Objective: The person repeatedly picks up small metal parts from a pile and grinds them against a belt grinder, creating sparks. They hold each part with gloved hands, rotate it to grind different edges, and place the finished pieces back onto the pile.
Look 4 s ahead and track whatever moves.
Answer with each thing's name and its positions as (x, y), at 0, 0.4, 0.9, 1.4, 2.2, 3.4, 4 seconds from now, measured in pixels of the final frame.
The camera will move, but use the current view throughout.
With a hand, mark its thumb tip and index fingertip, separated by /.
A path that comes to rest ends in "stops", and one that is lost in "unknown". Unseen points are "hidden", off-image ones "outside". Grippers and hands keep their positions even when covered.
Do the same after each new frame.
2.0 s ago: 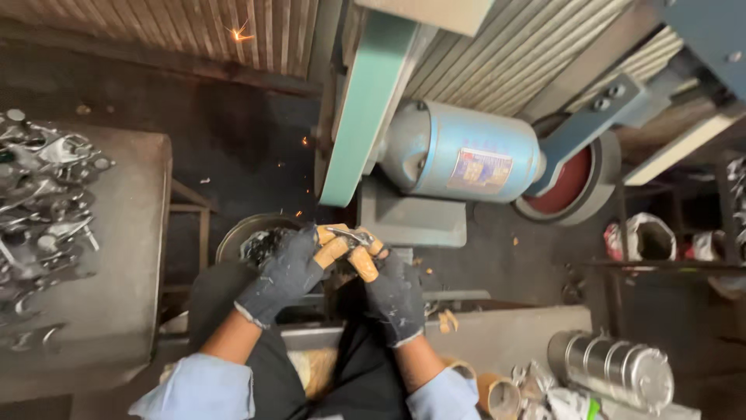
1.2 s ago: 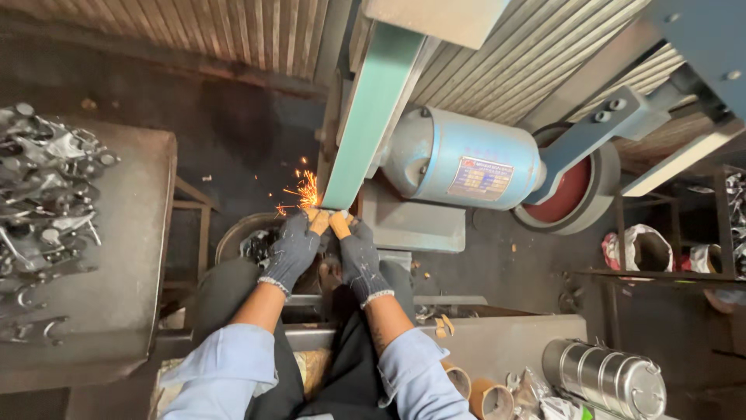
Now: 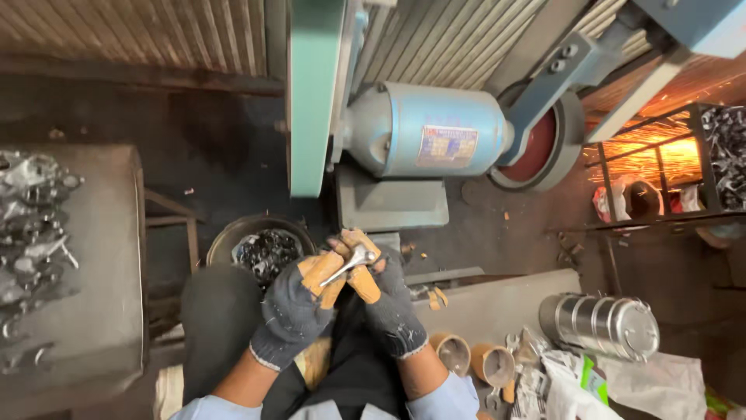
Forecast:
forked metal part: (353, 261) (322, 265) (320, 220) (311, 207) (319, 204) (322, 205) (329, 203)
left hand: (340, 278)/(332, 255) (330, 293)/(332, 279) (308, 245)/(313, 229) (305, 226)/(303, 222) (312, 221)/(324, 217) (317, 215)/(315, 209) (327, 209)/(324, 209)
right hand: (352, 268)/(352, 232) (338, 272)/(322, 258) (320, 232)/(317, 221) (308, 214)/(310, 218) (308, 211)/(314, 206) (330, 207)/(328, 206) (338, 205)/(332, 203)

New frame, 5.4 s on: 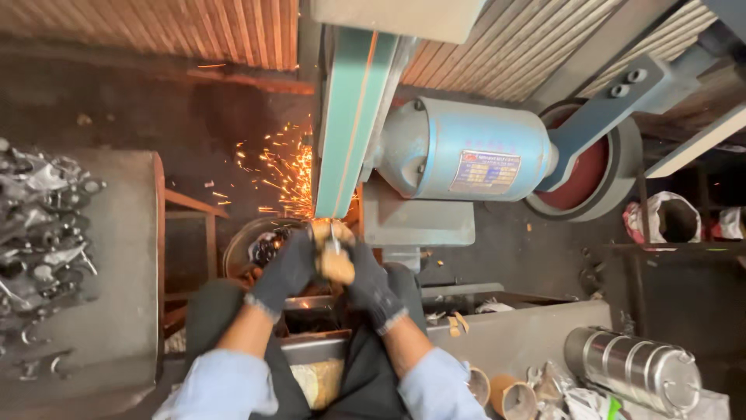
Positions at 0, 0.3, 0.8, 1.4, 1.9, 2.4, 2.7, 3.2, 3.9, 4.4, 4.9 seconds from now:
forked metal part: (333, 238) (337, 266) (335, 236) (327, 230) (336, 262) (345, 223) (358, 221) hidden hidden hidden hidden
forked metal part: (42, 366) (42, 366) (42, 366) (42, 366) (42, 366) (42, 366) (42, 366) (42, 366) (253, 287) (320, 261) (322, 231)
left hand: (340, 256)/(346, 243) (344, 296)/(329, 251) (345, 262)/(350, 249) (329, 239)/(336, 238) (344, 291)/(349, 251) (339, 225)/(333, 224) (359, 241)/(354, 248) (166, 299)/(167, 287) (237, 300)/(225, 282) (318, 270)/(319, 276) (319, 245)/(326, 241)
right hand: (326, 253)/(331, 225) (335, 291)/(329, 261) (334, 268)/(328, 248) (320, 243)/(317, 230) (344, 262)/(334, 258) (347, 222)/(344, 223) (367, 213)/(355, 211) (354, 250)/(350, 239) (283, 319)/(288, 287) (332, 265)/(318, 257) (338, 226)/(323, 225)

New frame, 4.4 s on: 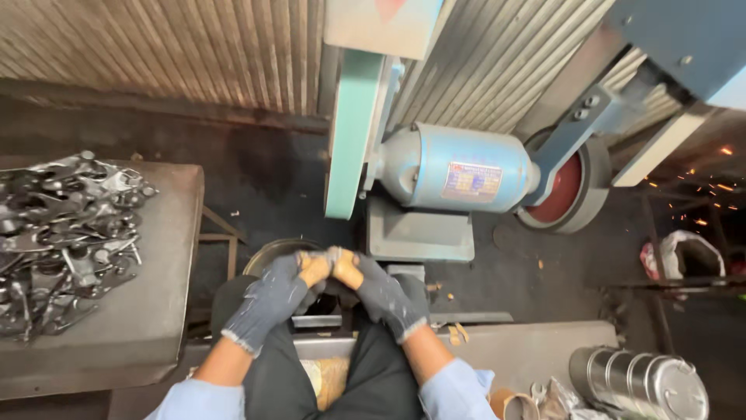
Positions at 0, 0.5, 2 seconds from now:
forked metal part: (326, 258) (330, 238) (354, 263)
left hand: (324, 266)/(326, 275) (327, 251)/(334, 250) (339, 288)/(345, 271)
right hand: (337, 265)/(326, 260) (344, 234)/(332, 234) (352, 267)/(365, 246)

